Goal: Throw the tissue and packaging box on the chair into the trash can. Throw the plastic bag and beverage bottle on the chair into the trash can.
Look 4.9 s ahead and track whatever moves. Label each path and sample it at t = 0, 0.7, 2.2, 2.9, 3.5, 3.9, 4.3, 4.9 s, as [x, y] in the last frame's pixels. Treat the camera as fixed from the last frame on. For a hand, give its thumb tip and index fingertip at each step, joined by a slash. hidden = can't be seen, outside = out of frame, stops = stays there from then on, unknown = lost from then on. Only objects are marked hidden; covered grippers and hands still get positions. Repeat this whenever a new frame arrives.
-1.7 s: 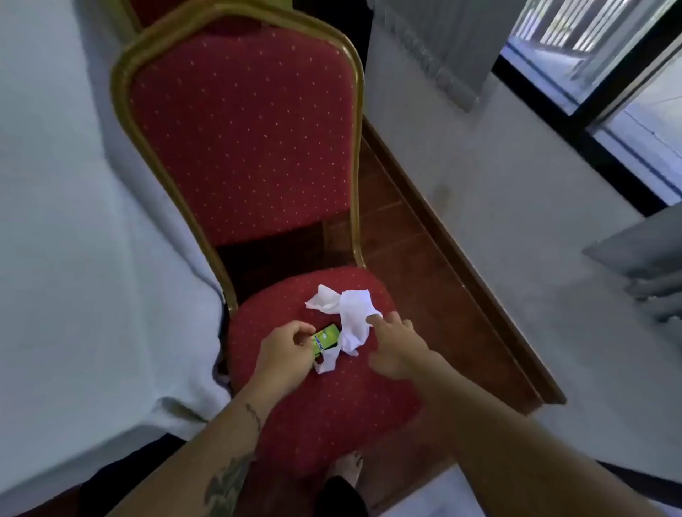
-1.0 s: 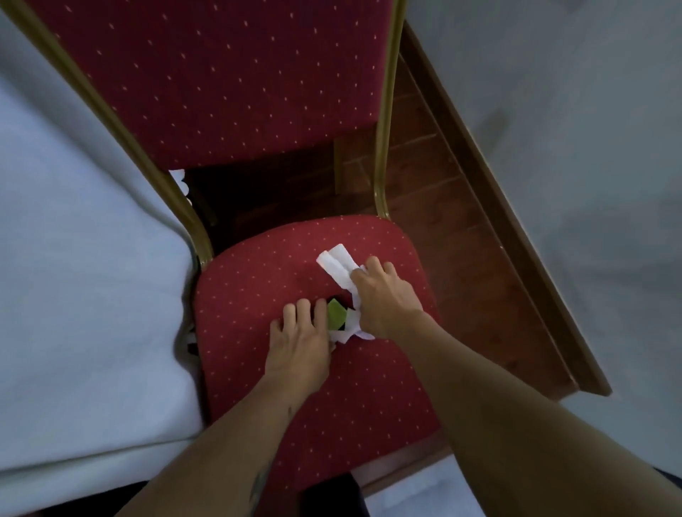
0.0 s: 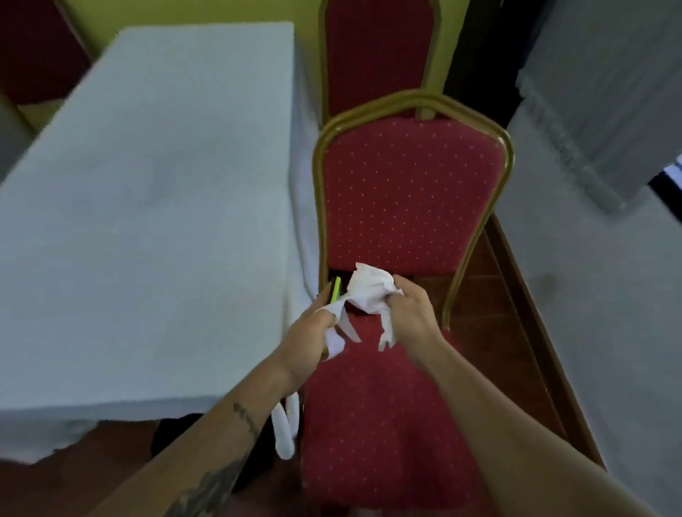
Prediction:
white tissue: [368, 296] [73, 458] [219, 439] stops
small green packaging box: [336, 292] outside hidden hidden hidden hidden hidden hidden
left hand: [333, 317]/[339, 307] outside [90, 493]/[110, 469] [529, 282]/[523, 276] outside/[678, 138] [577, 53]/[570, 51] [440, 58]/[446, 53] [396, 131]/[388, 139]
right hand: [393, 305]/[371, 300] [35, 470]/[34, 478] [169, 475]/[167, 456] outside/[676, 275] outside [641, 100]/[614, 88] [519, 71]/[499, 63] [411, 114]/[392, 102]

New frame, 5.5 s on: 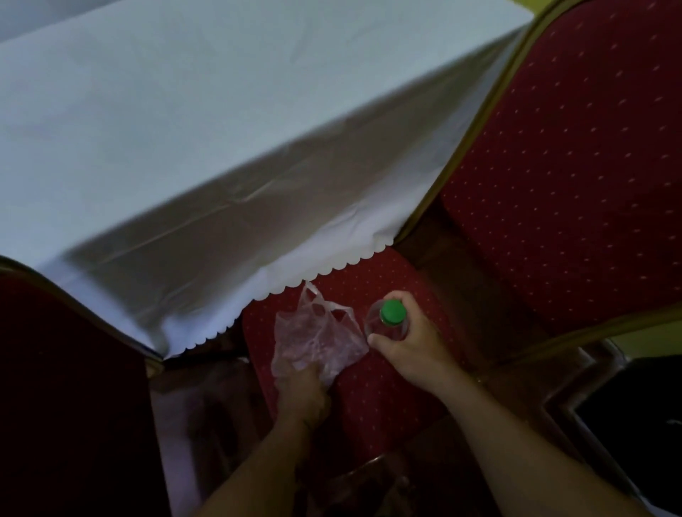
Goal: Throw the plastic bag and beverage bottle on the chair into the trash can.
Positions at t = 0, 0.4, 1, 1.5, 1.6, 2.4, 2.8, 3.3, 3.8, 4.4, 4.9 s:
translucent plastic bag: [317, 341] [284, 275] outside outside outside outside outside [58, 336] [103, 325] [122, 332] [122, 332]
clear Sprite bottle with green cap: [387, 323] [396, 293] hidden hidden hidden outside outside [16, 346] [66, 343] [59, 353] [59, 353]
left hand: [320, 384]/[317, 368] [290, 327]/[298, 325] unknown
right hand: [370, 342]/[381, 306] [384, 307]/[399, 271] unknown

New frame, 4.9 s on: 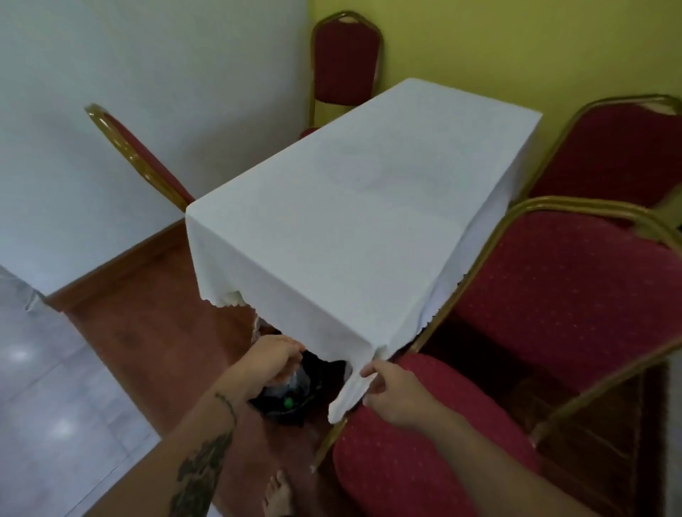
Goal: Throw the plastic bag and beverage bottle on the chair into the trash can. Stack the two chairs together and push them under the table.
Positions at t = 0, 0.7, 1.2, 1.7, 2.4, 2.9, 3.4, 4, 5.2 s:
red padded chair with gold frame: [533, 336] [533, 336] [533, 336] [533, 336] [553, 335] [608, 340] outside outside [665, 409]
left hand: [294, 355]/[305, 353] [603, 305]/[609, 302] outside/[656, 257] outside/[662, 271] outside/[652, 276] outside outside outside outside
right hand: [368, 399]/[360, 377] outside outside outside outside/[675, 232] outside outside outside outside

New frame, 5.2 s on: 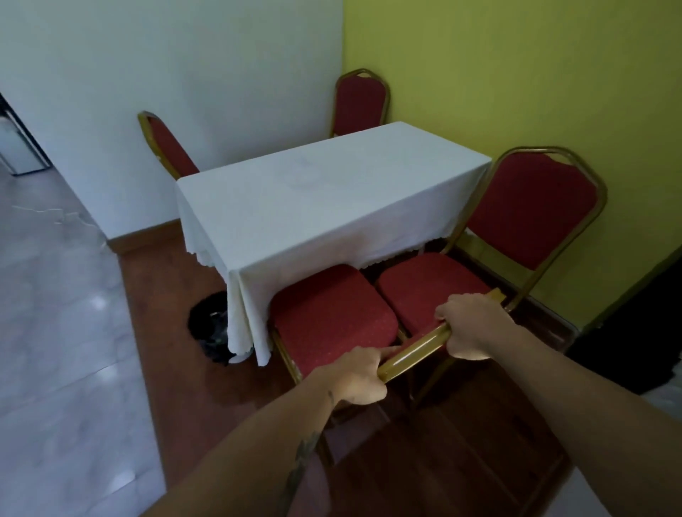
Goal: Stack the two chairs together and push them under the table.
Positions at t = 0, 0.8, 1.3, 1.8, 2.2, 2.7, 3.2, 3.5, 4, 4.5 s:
red padded chair with gold frame: [378, 341] [377, 335] [395, 346] [383, 327] [378, 303] [376, 311] [404, 270] stops
red padded chair with gold frame: [506, 245] [506, 245] [506, 245] [506, 245] [506, 245] [506, 245] [506, 245] [506, 245] [522, 237] [524, 244]
left hand: [379, 388]/[408, 347] [384, 384]/[407, 337] [419, 404]/[436, 353] [376, 361]/[403, 321] [369, 327]/[388, 300] [423, 275]/[428, 267] [512, 194]/[515, 191] [551, 178]/[553, 175] [607, 182]/[573, 177] [654, 190]/[592, 183]
right hand: [455, 338]/[444, 333] [459, 327]/[442, 319] [494, 341]/[474, 327] [446, 318]/[436, 306] [431, 289]/[414, 277] [444, 274]/[417, 252] [580, 196]/[561, 187] [619, 173]/[612, 162] [595, 151]/[598, 146] [595, 158]/[605, 163]

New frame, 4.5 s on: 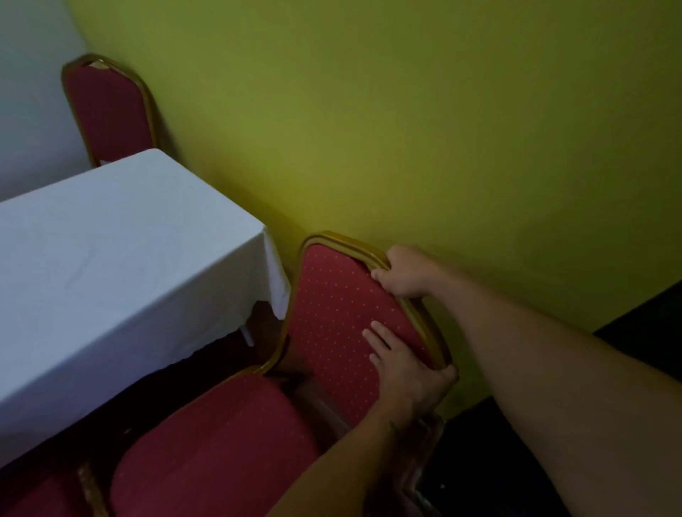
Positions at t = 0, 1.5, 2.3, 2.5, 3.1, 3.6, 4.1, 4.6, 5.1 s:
red padded chair with gold frame: [48, 492] [48, 492] [48, 492] [48, 492] [48, 492] outside outside outside hidden
red padded chair with gold frame: [330, 368] [300, 416] [158, 488] [160, 480] [175, 452] [138, 493] outside outside hidden
left hand: [464, 360]/[373, 320] outside/[317, 422] outside outside outside outside outside outside unknown
right hand: [372, 271]/[389, 279] [352, 383]/[379, 362] [235, 497]/[211, 470] [241, 470]/[226, 457] [216, 459]/[201, 456] outside outside outside unknown

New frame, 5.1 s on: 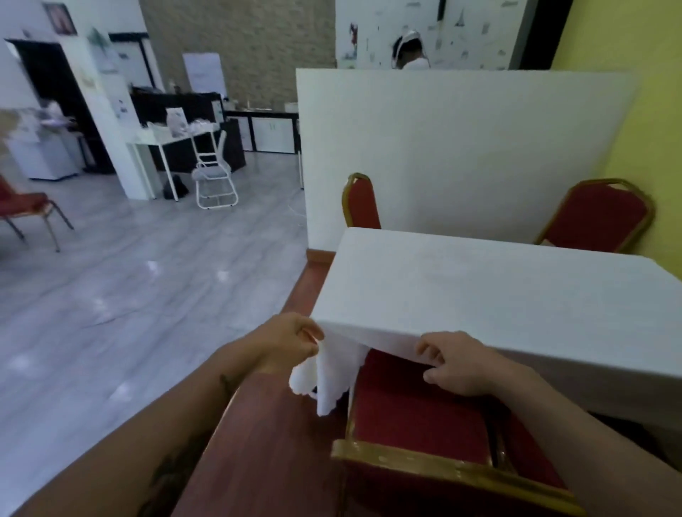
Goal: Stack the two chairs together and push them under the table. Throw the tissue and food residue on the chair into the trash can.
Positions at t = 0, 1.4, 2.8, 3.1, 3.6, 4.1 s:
crumpled yellow food scrap: hidden [414, 255] [414, 255] [414, 255] [411, 265] [422, 240]
white tissue with food residue: hidden hidden [418, 268] [418, 268] [421, 267] [421, 242]
left hand: [315, 346]/[326, 337] [274, 168]/[282, 170] [394, 195]/[396, 201] [404, 226]/[417, 231] [401, 261]/[413, 265] [425, 240]/[427, 242]
right hand: [426, 375]/[415, 353] [314, 196]/[317, 192] [385, 215]/[400, 220] [402, 232]/[422, 235] [407, 263]/[426, 268] [419, 240]/[425, 240]

